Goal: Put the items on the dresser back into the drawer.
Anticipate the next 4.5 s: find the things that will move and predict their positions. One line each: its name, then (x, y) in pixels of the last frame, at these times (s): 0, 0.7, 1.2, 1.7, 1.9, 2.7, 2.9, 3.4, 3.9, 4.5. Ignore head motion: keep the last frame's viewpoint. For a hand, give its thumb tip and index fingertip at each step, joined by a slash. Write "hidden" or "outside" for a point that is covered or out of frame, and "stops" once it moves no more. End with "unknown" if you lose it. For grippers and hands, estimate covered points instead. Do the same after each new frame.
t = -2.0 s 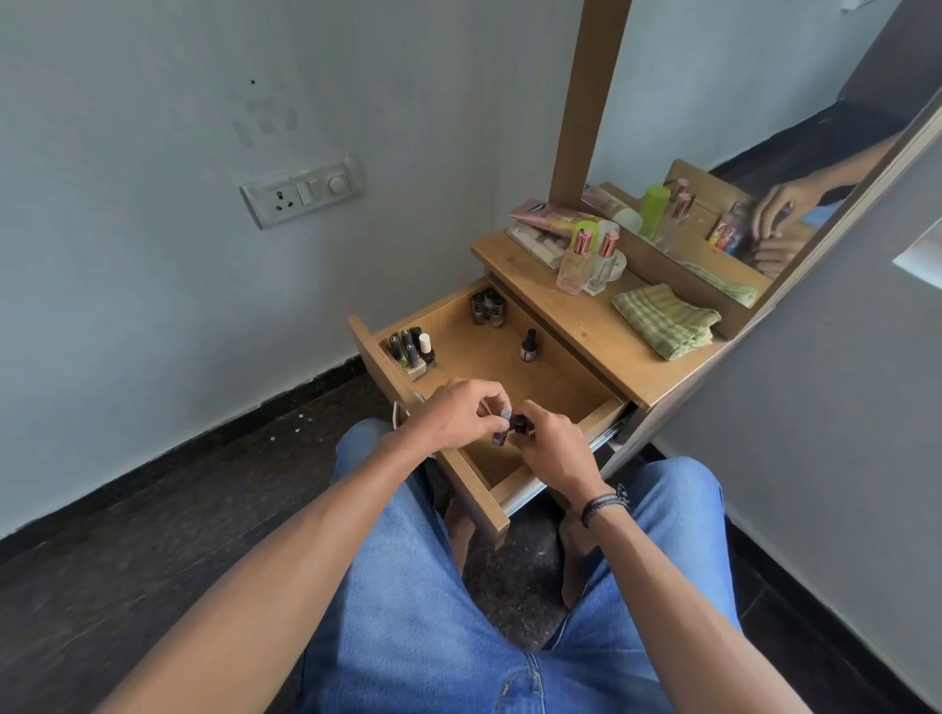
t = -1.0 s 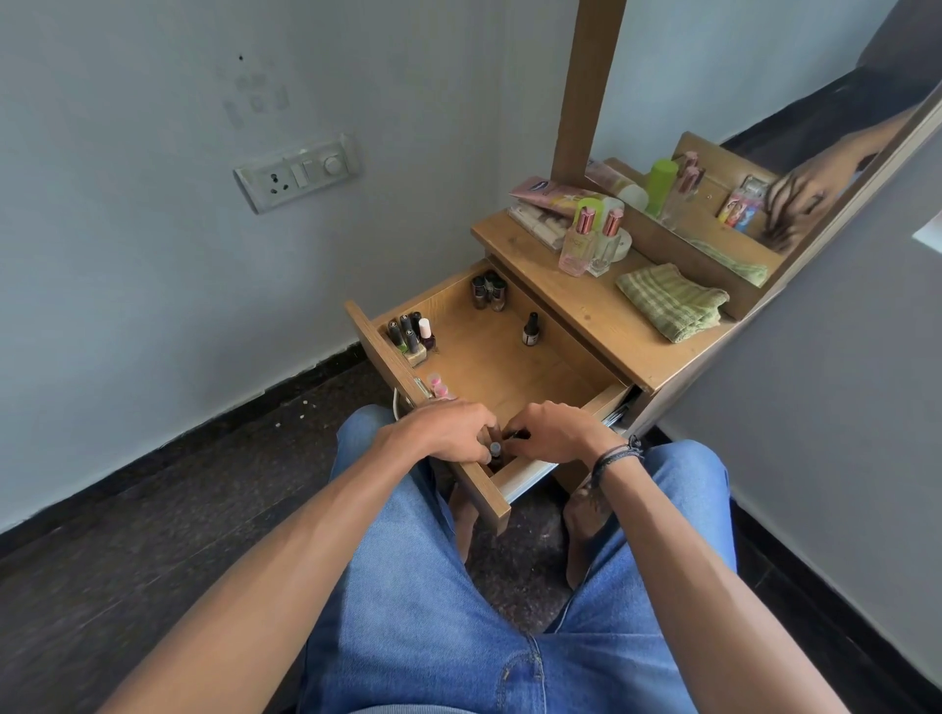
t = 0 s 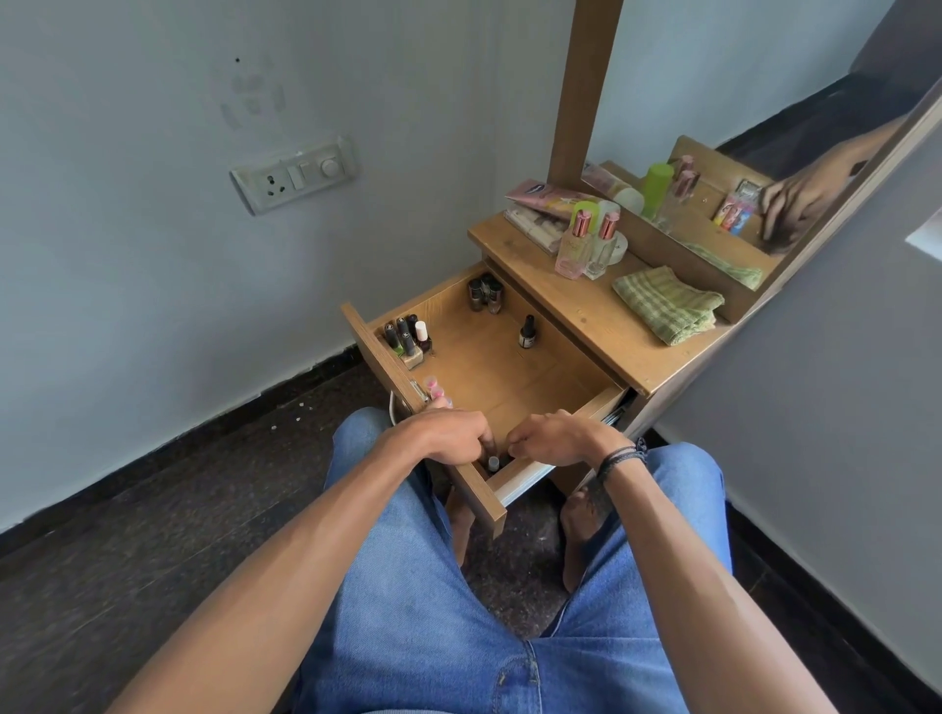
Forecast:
pink perfume bottle: (573, 246) (573, 246) (573, 244) (564, 262) (544, 270) (485, 409) (486, 416) (484, 429) (482, 443) (488, 449)
clear perfume bottle with pink cap: (601, 246) (601, 246) (600, 246) (601, 253) (594, 256) (544, 370) (529, 374) (510, 403) (507, 419) (506, 432)
left hand: (469, 445)/(496, 450) (543, 283)/(531, 247) (583, 271)/(568, 247) (582, 278)/(562, 267) (555, 284)/(541, 270) (505, 417)/(480, 400) (502, 419)/(478, 403) (489, 435)/(475, 411) (491, 448)/(475, 428) (478, 451)/(484, 442)
right hand: (510, 445)/(506, 456) (612, 259)/(621, 236) (591, 264)/(610, 247) (594, 270)/(603, 259) (591, 273)/(599, 259) (544, 367)/(546, 365) (528, 377)/(533, 373) (500, 412)/(508, 376) (496, 422)/(511, 401) (504, 443)/(501, 428)

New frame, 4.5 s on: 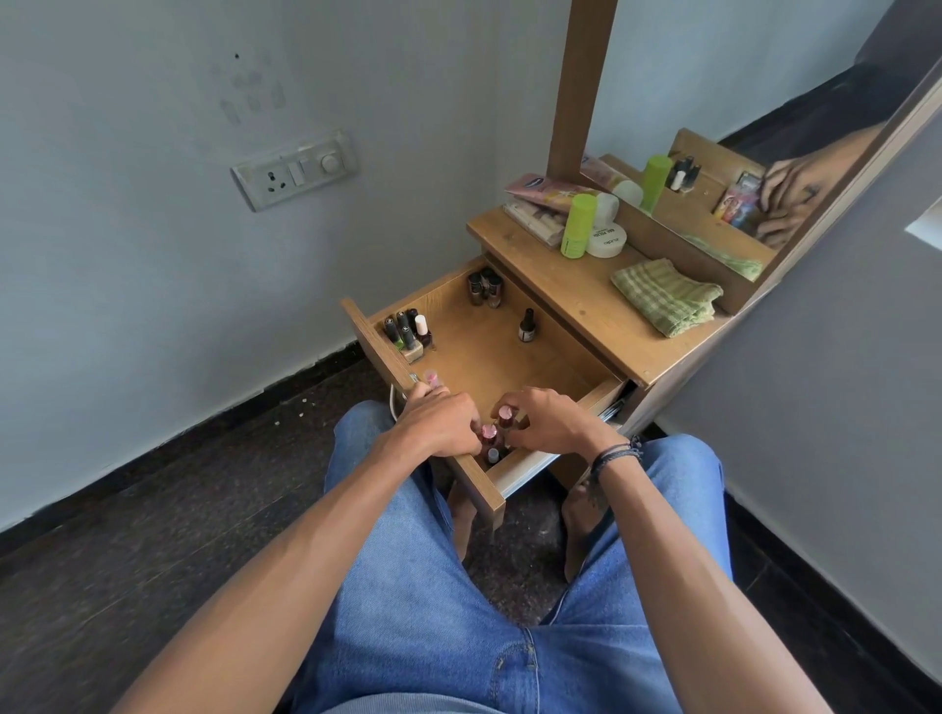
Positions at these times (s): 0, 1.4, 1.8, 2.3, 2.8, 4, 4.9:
lime green bottle: (578, 225) (578, 225) (578, 225) (578, 225) (578, 227) (532, 319) (541, 337)
left hand: (477, 442)/(484, 434) (441, 401)/(476, 402) (463, 374)/(488, 373) (535, 271)/(533, 238) (590, 231)/(579, 205) (532, 315)/(532, 295) (527, 348)/(505, 321)
right hand: (504, 435)/(501, 421) (547, 405)/(518, 411) (588, 345)/(551, 345) (595, 272)/(600, 251) (586, 270)/(595, 231) (519, 336)/(540, 304) (544, 348)/(551, 360)

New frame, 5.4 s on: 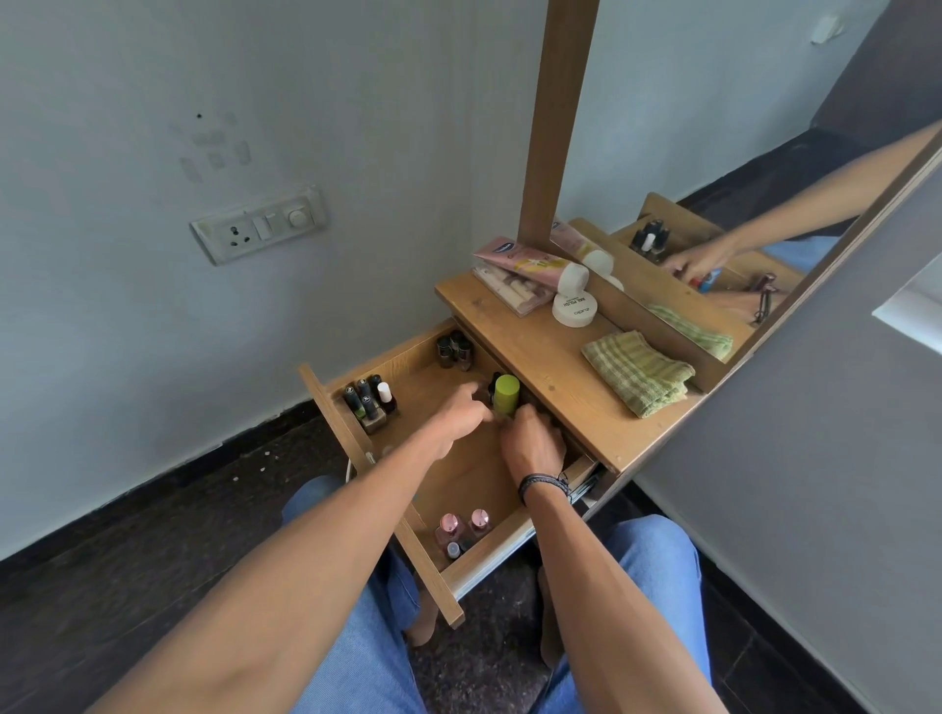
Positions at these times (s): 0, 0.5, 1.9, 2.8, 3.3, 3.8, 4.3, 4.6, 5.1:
pink lotion tube: (533, 265) (533, 265) (525, 266) (463, 426) (455, 454) (450, 455) (443, 458) (442, 460) (443, 466)
left hand: (493, 419)/(477, 387) (490, 420)/(484, 396) (468, 384)/(461, 350) (435, 422)/(429, 405) (433, 446)/(429, 425) (429, 448)/(426, 434) (428, 438)/(419, 440) (433, 444)/(417, 443) (439, 439)/(420, 439)
right hand: (513, 418)/(518, 425) (505, 385)/(503, 408) (546, 313)/(561, 278) (484, 469)/(495, 426) (469, 492)/(481, 448) (454, 486)/(471, 453) (451, 482)/(464, 460) (450, 482)/(461, 462) (455, 471)/(468, 460)

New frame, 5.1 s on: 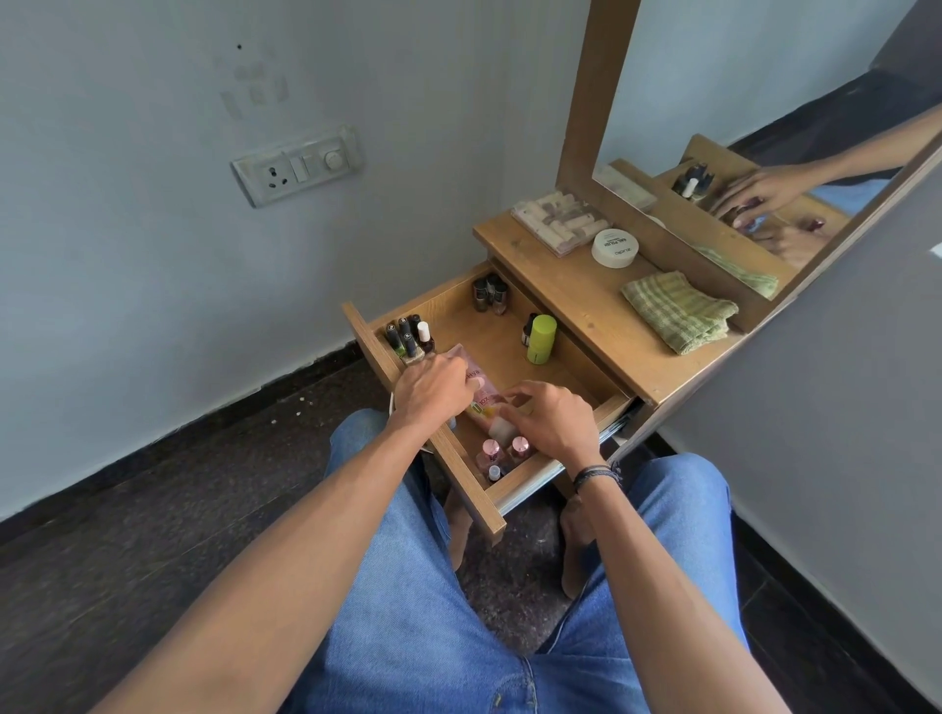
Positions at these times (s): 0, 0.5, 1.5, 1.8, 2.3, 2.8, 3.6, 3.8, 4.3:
round white cream jar: (615, 247) (615, 247) (610, 250) (604, 253) (544, 262) (479, 317) (481, 327) stops
left hand: (478, 375)/(458, 376) (482, 370)/(465, 340) (480, 370)/(458, 343) (478, 370)/(456, 344) (476, 373)/(454, 345) (472, 376)/(455, 347) (473, 376)/(457, 352) stops
right hand: (494, 404)/(506, 395) (541, 345)/(537, 341) (589, 270)/(619, 263) (591, 267)/(620, 251) (537, 287)/(562, 271) (476, 337)/(496, 322) (481, 344)/(497, 334) (503, 289)/(508, 299) (540, 244)/(580, 231)

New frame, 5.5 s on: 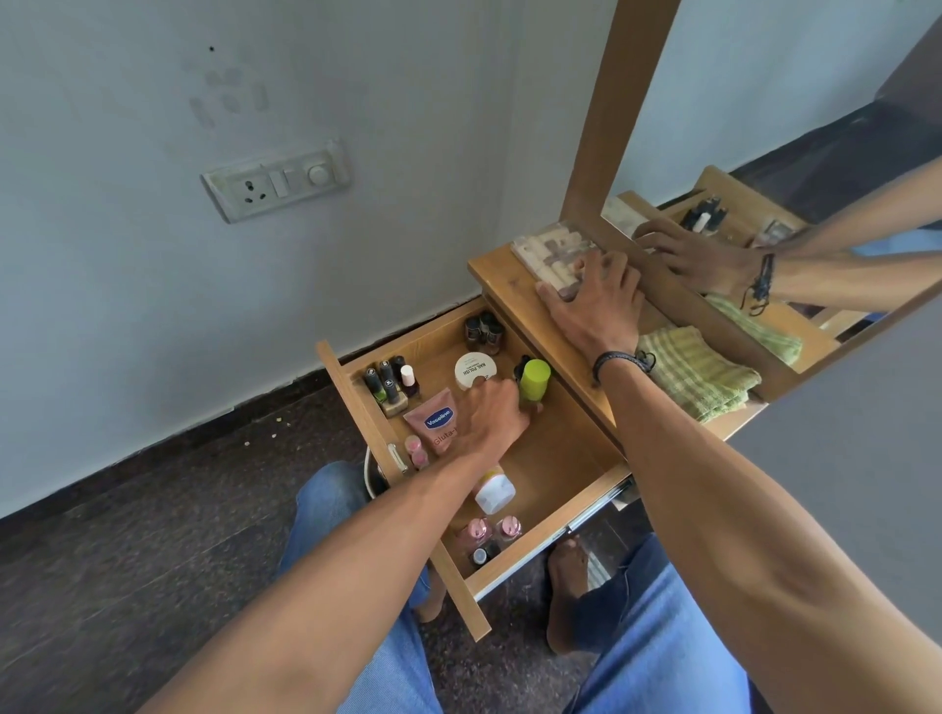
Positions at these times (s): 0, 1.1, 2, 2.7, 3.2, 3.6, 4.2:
flat clear cosmetics case: (561, 259) (561, 275) (555, 442) (537, 455) (531, 449) (531, 449) (530, 457)
left hand: (531, 403)/(507, 400) (450, 421)/(442, 410) (475, 453)/(471, 428) (469, 457)/(470, 431) (472, 458)/(468, 426) (482, 461)/(471, 427) (487, 466)/(470, 422)
right hand: (542, 285)/(581, 273) (535, 302)/(586, 277) (536, 489)/(583, 433) (515, 494)/(564, 452) (508, 493)/(556, 440) (513, 493)/(555, 445) (513, 481)/(536, 438)

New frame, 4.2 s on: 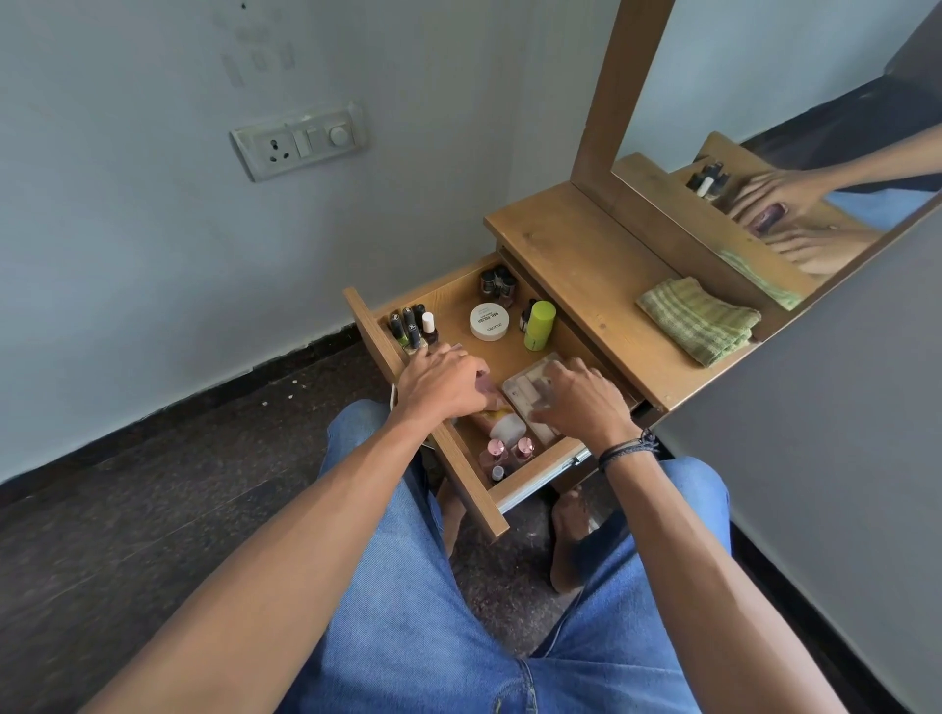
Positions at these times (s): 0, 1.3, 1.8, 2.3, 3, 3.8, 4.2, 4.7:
left hand: (503, 400)/(487, 364) (466, 382)/(464, 373) (470, 381)/(461, 383) (472, 382)/(458, 386) (480, 394)/(489, 369) (462, 375)/(468, 360) stops
right hand: (526, 415)/(547, 378) (501, 435)/(503, 399) (506, 432)/(500, 400) (504, 430)/(499, 398) (509, 352)/(499, 334) (536, 355)/(528, 357) (544, 370)/(531, 344) (541, 370)/(530, 346)

